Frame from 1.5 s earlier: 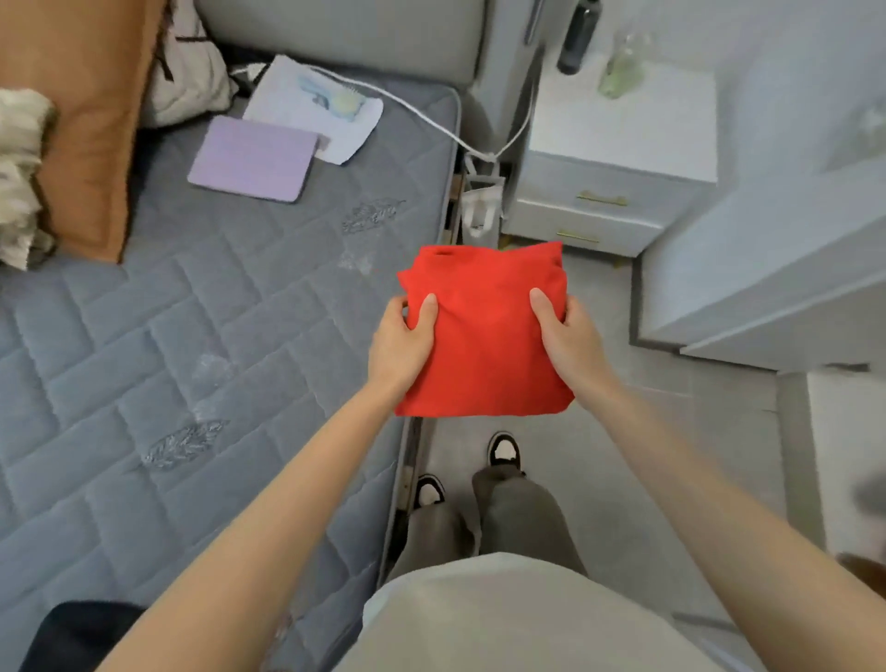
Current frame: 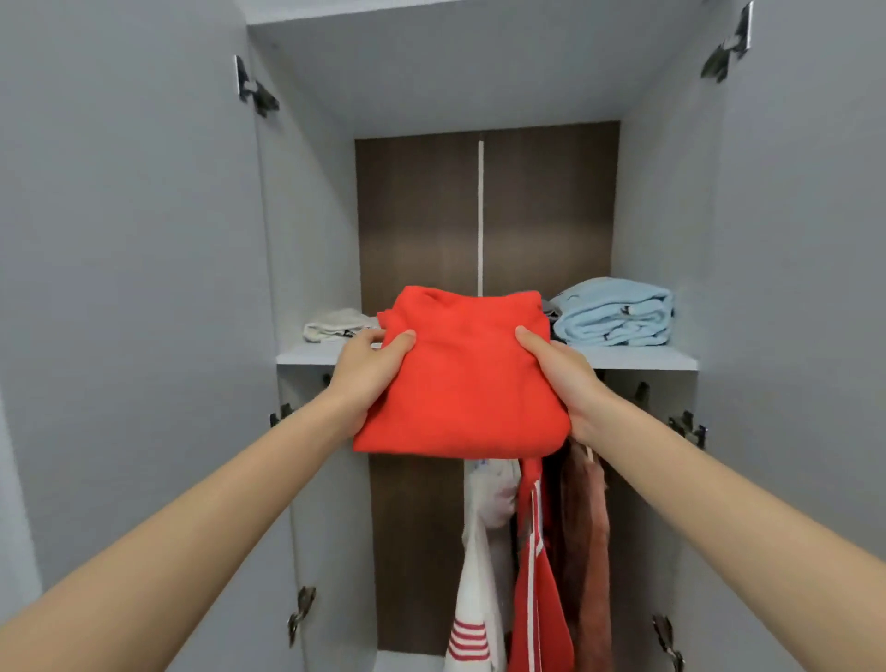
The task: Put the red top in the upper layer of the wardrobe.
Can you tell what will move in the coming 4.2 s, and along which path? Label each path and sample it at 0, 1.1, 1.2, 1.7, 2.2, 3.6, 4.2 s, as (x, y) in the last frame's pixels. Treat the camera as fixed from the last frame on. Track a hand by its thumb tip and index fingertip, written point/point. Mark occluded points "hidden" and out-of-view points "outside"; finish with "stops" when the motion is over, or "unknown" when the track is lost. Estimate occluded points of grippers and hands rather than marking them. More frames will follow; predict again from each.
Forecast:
red top: (465, 374) (509, 295) (511, 299) (516, 311) (510, 299) stops
left hand: (412, 329)/(410, 336) (474, 288)/(458, 284) (475, 283)/(466, 271) (503, 292)/(498, 299) (494, 275)/(498, 263) (568, 520)/(575, 457) outside
right hand: (515, 329)/(506, 341) (523, 274)/(536, 271) (526, 275)/(536, 259) (517, 286)/(511, 287) (529, 275)/(523, 264) (737, 571)/(701, 530) unknown

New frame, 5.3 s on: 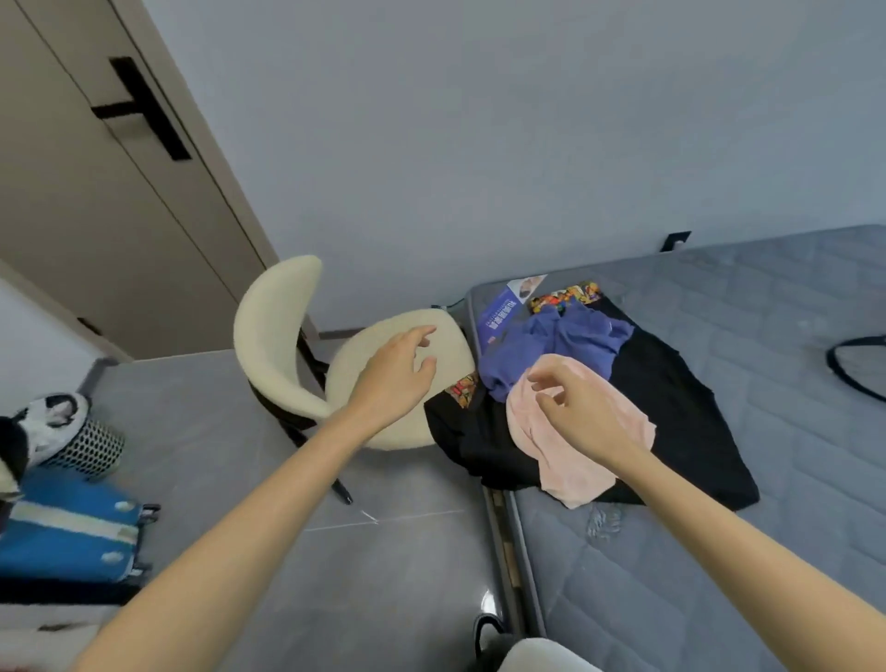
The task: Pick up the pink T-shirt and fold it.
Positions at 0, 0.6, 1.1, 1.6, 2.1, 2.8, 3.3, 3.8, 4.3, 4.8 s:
pink T-shirt with cartoon print: (570, 436) (570, 436) (571, 431) (593, 431) (685, 629) (712, 612) (663, 605) (699, 596) (700, 630) (607, 636)
left hand: (431, 353)/(433, 322) (514, 407)/(518, 394) (530, 443)/(540, 418) (594, 504)/(593, 444) (683, 572)/(687, 572) outside/(809, 659) (770, 595)/(762, 626) (719, 642)/(707, 625) (646, 589)/(641, 578) (487, 604)/(508, 604)
right hand: (546, 394)/(531, 382) (574, 460)/(587, 450) (577, 465)/(578, 472) (651, 480)/(652, 504) outside/(862, 667) outside outside/(823, 610) outside outside outside

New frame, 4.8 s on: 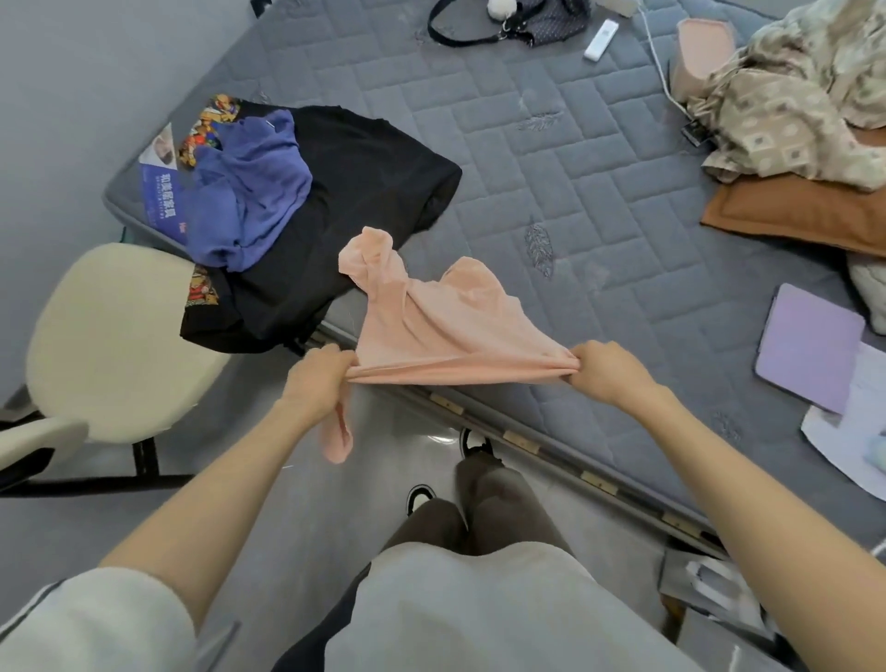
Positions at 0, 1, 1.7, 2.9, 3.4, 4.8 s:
pink T-shirt with cartoon print: (446, 330) (453, 28) (477, 241) (506, 306) (506, 306) (499, 280)
left hand: (338, 380)/(354, 366) outside (419, 287)/(419, 263) (431, 372)/(420, 362) (358, 260)/(346, 256) (362, 261)/(353, 257)
right hand: (568, 373)/(576, 380) outside (609, 282)/(604, 283) (597, 338)/(583, 339) (456, 245)/(447, 246) (333, 199)/(332, 200)

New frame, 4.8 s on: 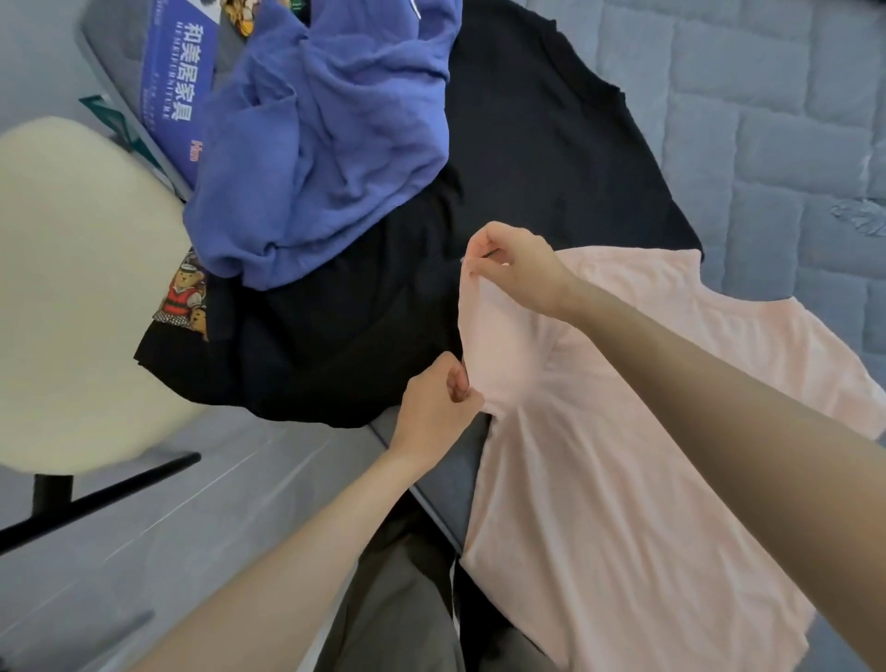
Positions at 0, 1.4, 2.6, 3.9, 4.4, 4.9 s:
pink T-shirt with cartoon print: (651, 450) (576, 467) (589, 474) (578, 458) (581, 467) (576, 510)
left hand: (472, 396)/(462, 396) (858, 464)/(884, 448) outside (661, 334)/(700, 287) (650, 306)/(658, 290) (558, 472)/(594, 449)
right hand: (472, 260)/(469, 260) (854, 513)/(855, 511) (882, 537)/(885, 552) (794, 413)/(807, 365) (775, 366)/(796, 374) (779, 534)/(784, 521)

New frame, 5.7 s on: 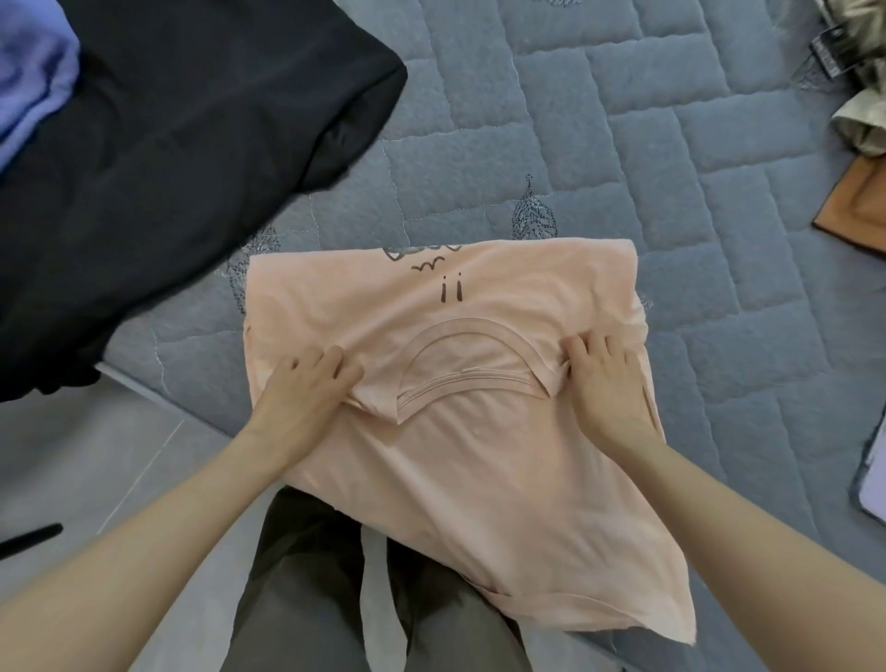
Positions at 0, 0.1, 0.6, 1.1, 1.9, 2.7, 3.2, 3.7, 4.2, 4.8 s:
pink T-shirt with cartoon print: (457, 409) (457, 412) (462, 411) (462, 399) (465, 259) (465, 315) (464, 314) (473, 322) (468, 327) (474, 341)
left hand: (306, 408)/(335, 381) (305, 407)/(323, 389) (356, 314)/(371, 283) (284, 304)/(294, 271) (264, 163)/(278, 141) (384, 417)/(363, 358) (340, 417)/(387, 381) (383, 391)/(416, 356) (308, 411)/(379, 365) (499, 281)/(504, 233)
right hand: (586, 362)/(570, 349) (596, 367)/(575, 349) (558, 330)/(533, 296) (564, 287)/(567, 270) (624, 189)/(630, 174) (582, 402)/(599, 361) (582, 420)/(558, 397) (553, 394)/(565, 387) (617, 412)/(611, 413) (540, 395)/(530, 406)

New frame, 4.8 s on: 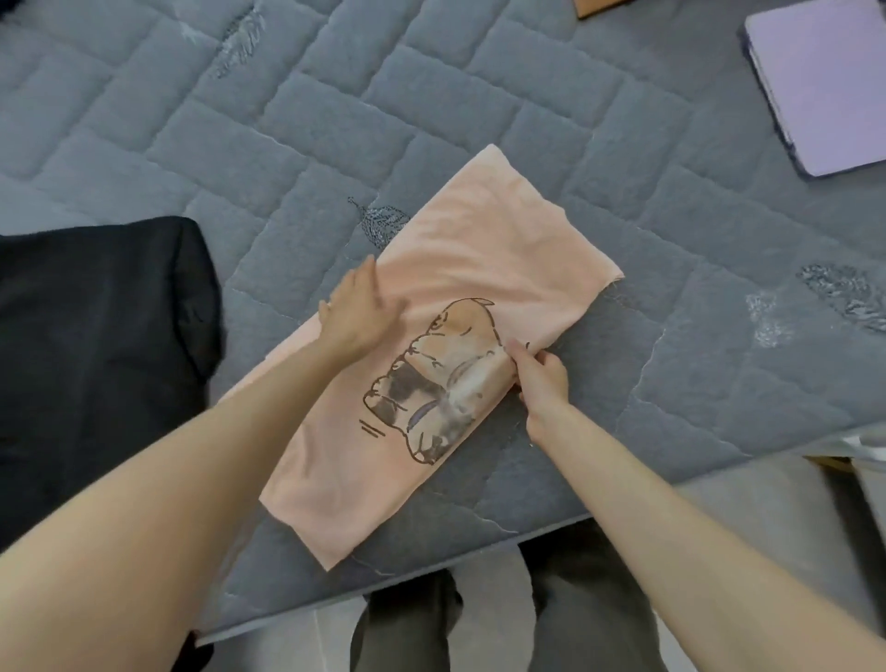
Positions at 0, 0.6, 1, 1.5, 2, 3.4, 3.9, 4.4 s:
pink T-shirt with cartoon print: (429, 353) (445, 392) outside outside (724, 401) (701, 367) outside hidden
left hand: (400, 296)/(370, 259) (453, 230)/(459, 248) outside (860, 268)/(776, 283) (614, 406)/(591, 426) (659, 286)/(628, 300) outside unknown
right hand: (512, 342)/(516, 353) (581, 325)/(574, 328) outside outside (766, 547)/(763, 558) (804, 359)/(770, 394) outside unknown

